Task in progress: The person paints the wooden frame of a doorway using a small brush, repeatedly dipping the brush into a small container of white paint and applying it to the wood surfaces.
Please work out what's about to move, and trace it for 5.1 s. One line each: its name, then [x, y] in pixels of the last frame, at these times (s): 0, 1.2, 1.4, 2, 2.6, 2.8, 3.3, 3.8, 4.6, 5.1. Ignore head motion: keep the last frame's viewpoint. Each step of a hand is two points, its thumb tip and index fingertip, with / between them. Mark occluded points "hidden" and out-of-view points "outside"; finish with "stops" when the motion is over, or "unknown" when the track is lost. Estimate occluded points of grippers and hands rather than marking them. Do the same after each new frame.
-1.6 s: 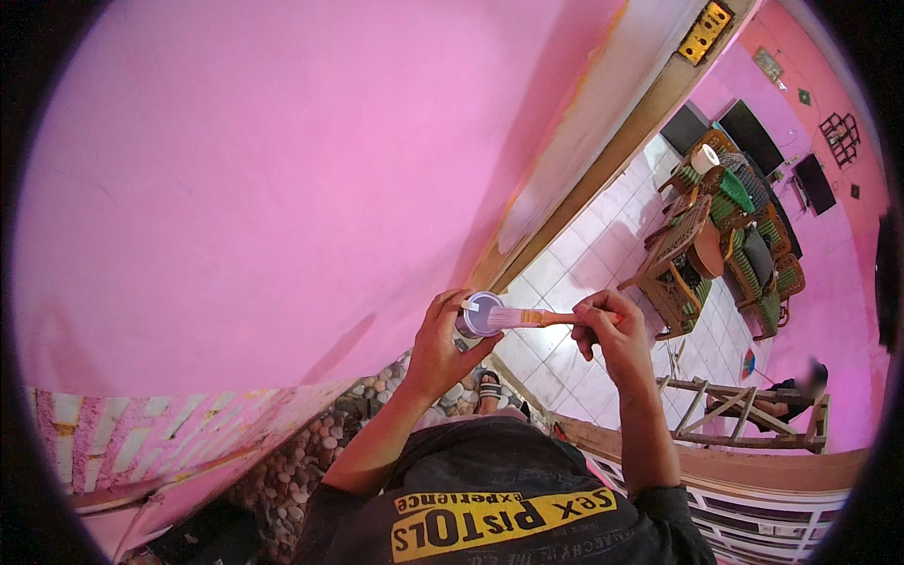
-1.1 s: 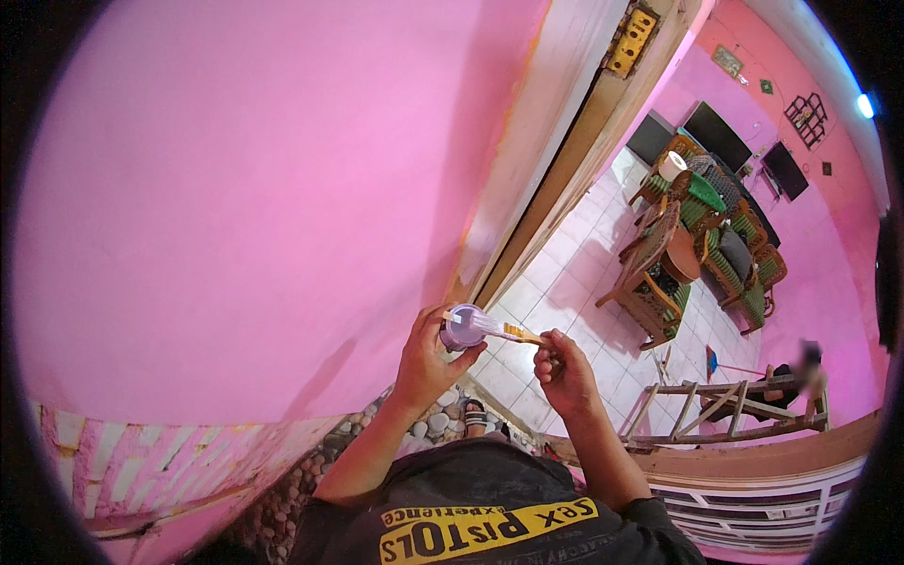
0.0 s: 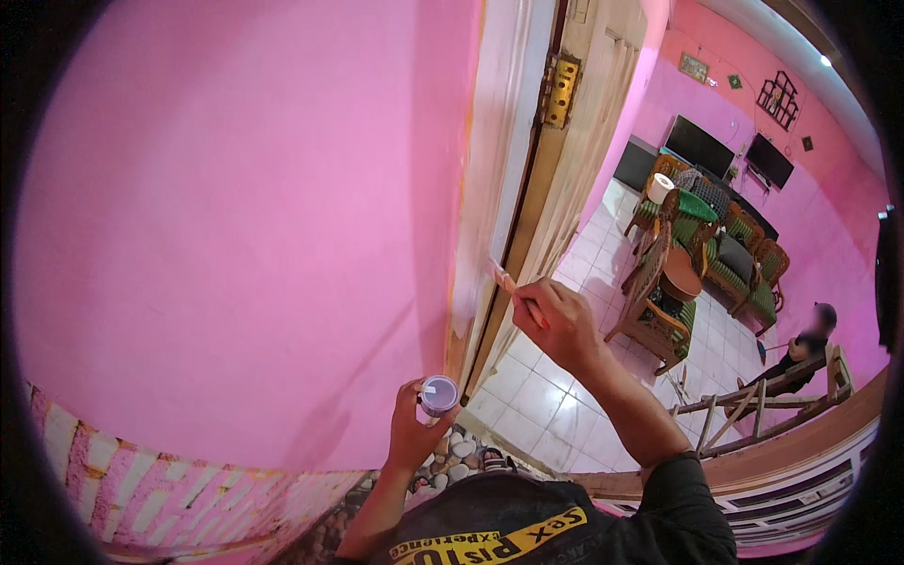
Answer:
small paint can: [438, 395] [434, 406] [439, 407] [433, 408] [427, 413] [428, 417] [425, 422] [432, 417] [437, 400] [433, 408]
paintbrush with red-tipped wooden handle: [517, 291] [574, 50] [580, 84] outside [559, 186] [545, 182] [489, 342] [513, 298] [487, 386] [451, 392]
left hand: [458, 410]/[431, 385] [456, 420]/[426, 395] [460, 421]/[432, 397] [455, 423]/[427, 398] [451, 427]/[423, 404] [450, 429]/[423, 404] [444, 436]/[419, 413] [451, 431]/[425, 407] [456, 413]/[427, 383] [452, 420]/[420, 390]
right hand: [522, 297]/[528, 292] [573, 70]/[593, 64] [578, 106]/[598, 101] outside [561, 203]/[571, 194] [551, 206]/[561, 196] [492, 351]/[498, 348] [517, 316]/[522, 310] [491, 377]/[500, 379] [446, 385]/[468, 388]

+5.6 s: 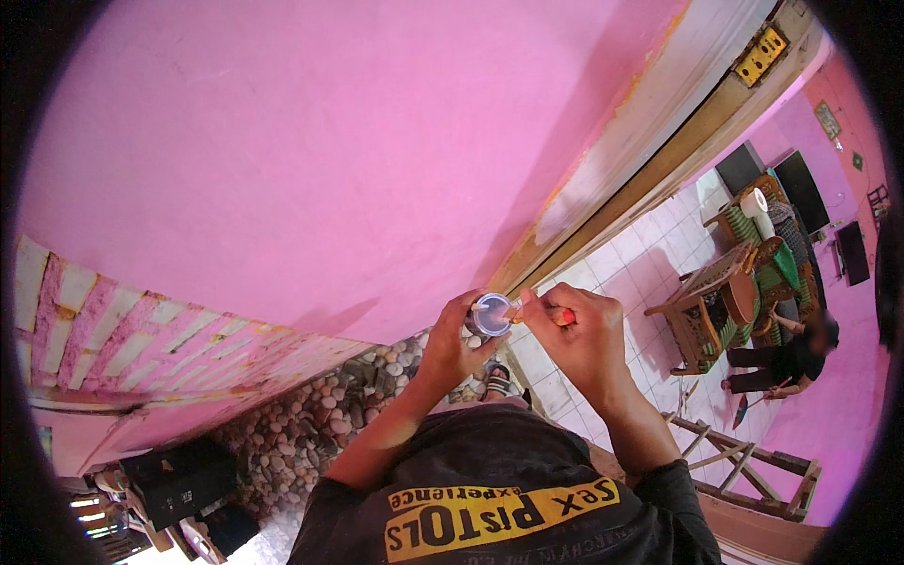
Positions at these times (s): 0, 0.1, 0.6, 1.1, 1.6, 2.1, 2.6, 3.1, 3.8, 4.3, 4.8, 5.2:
small paint can: [489, 315] [490, 317] [492, 317] [487, 312] [487, 315] [494, 330] [491, 359] [476, 369] [475, 374] stops
paintbrush with red-tipped wooden handle: [525, 314] [520, 316] [518, 317] [547, 309] [547, 326] [557, 314] [575, 295] [566, 277] [578, 264] [578, 262] [578, 264] [641, 227]
left hand: [502, 338]/[483, 291] [503, 339]/[484, 293] [505, 339]/[487, 293] [500, 334]/[481, 287] [499, 337]/[485, 291] [509, 349]/[490, 309] [506, 373]/[487, 334] [491, 383]/[472, 345] [487, 390]/[474, 353] [489, 392]/[475, 350] [496, 392]/[482, 351] [493, 398]/[480, 357]
right hand: [524, 300]/[548, 316] [517, 303]/[542, 317] [516, 303]/[540, 315] [568, 283]/[565, 305] [581, 312]/[564, 324] [591, 314]/[578, 318] [598, 300]/[586, 297] [568, 289]/[573, 280] [576, 274]/[582, 265] [576, 275]/[582, 266] [575, 276]/[581, 267] [626, 250]/[642, 243]

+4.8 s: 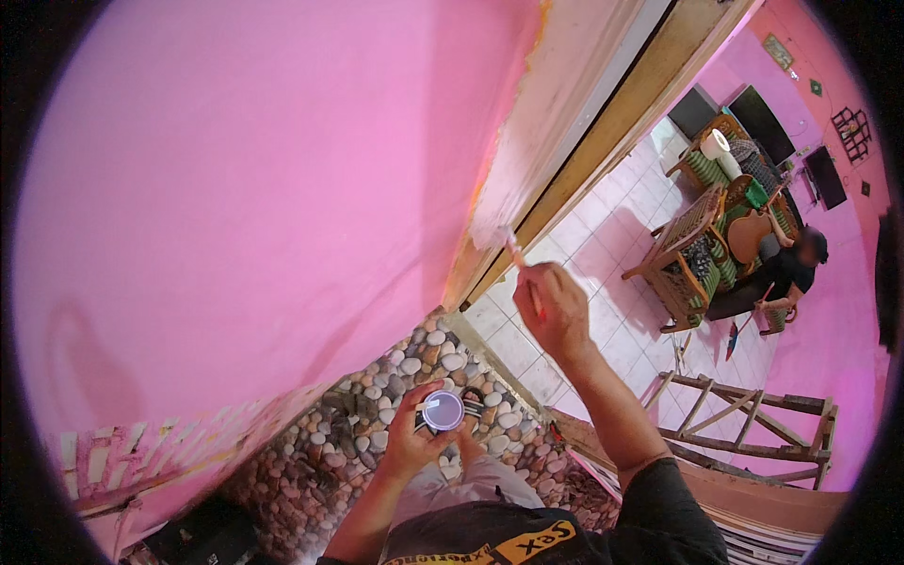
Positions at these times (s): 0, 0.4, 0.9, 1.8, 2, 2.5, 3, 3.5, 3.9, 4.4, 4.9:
small paint can: [441, 411] [437, 417] [424, 423] [443, 359] [450, 349] [436, 354] [401, 342] stops
paintbrush with red-tipped wooden handle: [523, 268] [593, 217] [490, 299] [493, 302] [515, 272] [487, 300] [501, 280] [521, 273] [483, 302] [507, 270] [502, 284]
left hand: [462, 426]/[435, 386] [460, 433]/[433, 393] [448, 437]/[422, 399] [454, 373]/[442, 346] [459, 362]/[448, 338] [446, 366]/[433, 343] [411, 358]/[403, 330] [400, 356]/[395, 325] stops
right hand: [523, 283]/[527, 273] [577, 250]/[597, 242] [492, 316]/[494, 307] [496, 310]/[496, 308] [518, 292]/[517, 292] [491, 305]/[494, 306] [502, 287]/[506, 292] [515, 279]/[523, 280] [485, 304]/[489, 305] [504, 276]/[511, 278] [500, 288]/[506, 289]

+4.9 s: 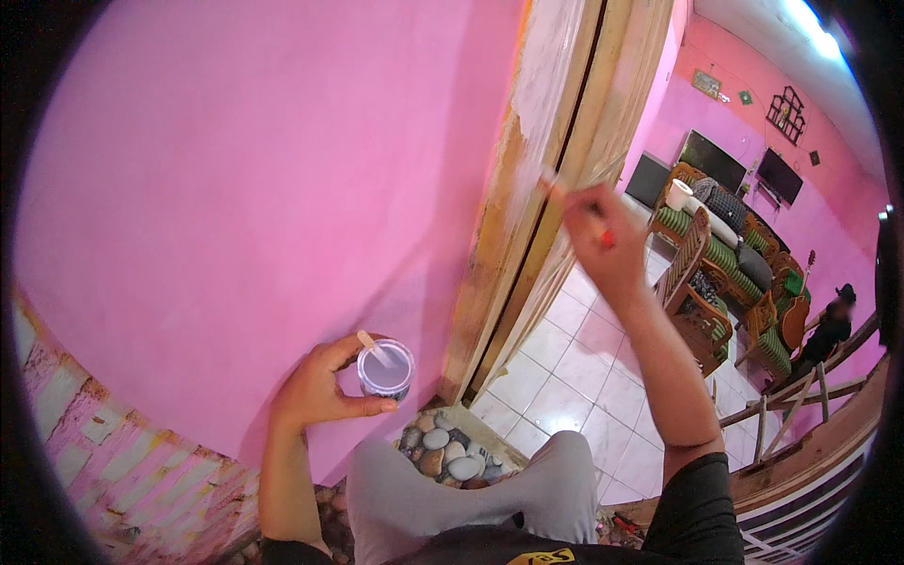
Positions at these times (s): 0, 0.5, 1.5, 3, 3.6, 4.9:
small paint can: [384, 370] [394, 382] [430, 414] [430, 402] [442, 370] [367, 396]
paintbrush with red-tipped wooden handle: [568, 202] [532, 304] [472, 397] [490, 382] [500, 359] [529, 180]
left hand: [393, 409]/[387, 350] [418, 408]/[389, 365] [452, 436]/[425, 395] [452, 423]/[424, 383] [465, 390]/[437, 357] [382, 429]/[370, 384]
right hand: [566, 213]/[576, 208] [547, 303]/[552, 298] [479, 402]/[471, 395] [514, 360]/[507, 370] [532, 345]/[521, 351] [538, 172]/[542, 161]

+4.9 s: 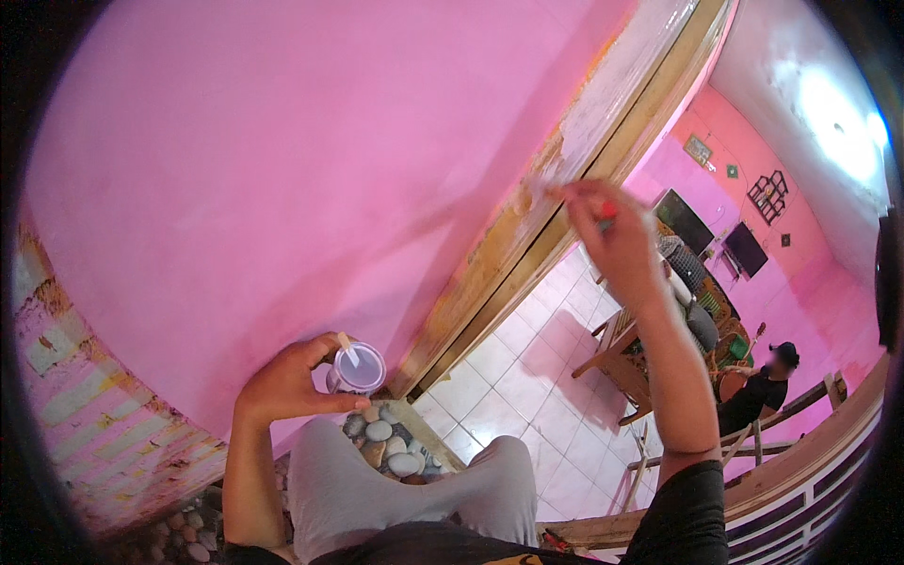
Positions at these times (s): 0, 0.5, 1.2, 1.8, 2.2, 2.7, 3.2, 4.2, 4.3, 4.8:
paintbrush with red-tipped wooden handle: [569, 196] [623, 132] [623, 115] [544, 238] [526, 248] [568, 187] [511, 270] [573, 183] [522, 241] [615, 125]
right hand: [581, 192]/[583, 184] [612, 143]/[611, 128] [620, 119]/[618, 105] [542, 242]/[541, 231] [526, 280]/[522, 261] [556, 207]/[559, 190] [508, 282]/[507, 273] [571, 217]/[570, 196] [526, 274]/[520, 254] [615, 143]/[609, 120]

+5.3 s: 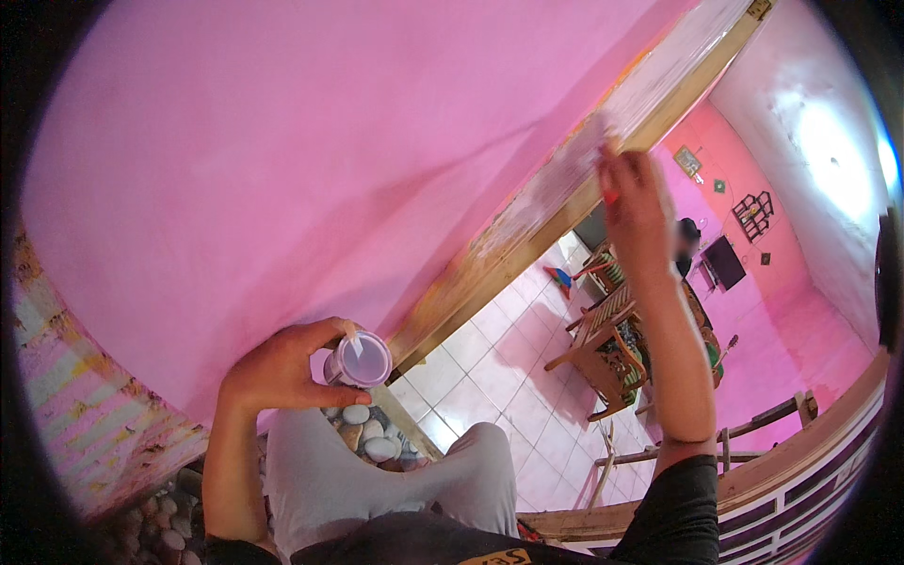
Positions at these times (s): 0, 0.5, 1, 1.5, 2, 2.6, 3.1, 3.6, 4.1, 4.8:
small paint can: [360, 362] [360, 360] [360, 360] [359, 361] [359, 360] [359, 362] [355, 358] [368, 369] [390, 393] [392, 399]
paintbrush with red-tipped wooden handle: [607, 158] [474, 298] [482, 294] [481, 285] [518, 262] [546, 241] [566, 250] [498, 324] [456, 388] [435, 391]
left hand: [368, 403]/[364, 351] [367, 402]/[361, 348] [367, 401]/[361, 348] [366, 401]/[360, 349] [365, 402]/[359, 349] [369, 403]/[360, 353] [365, 400]/[354, 348] [384, 401]/[363, 347] [403, 416]/[390, 371] [405, 426]/[397, 380]
right hand: [607, 182]/[603, 154] [476, 305]/[476, 292] [483, 297]/[483, 285] [477, 289]/[480, 283] [526, 263]/[523, 263] [543, 261]/[543, 244] [559, 257]/[567, 238] [510, 323]/[507, 322] [460, 387]/[465, 378] [431, 399]/[432, 390]

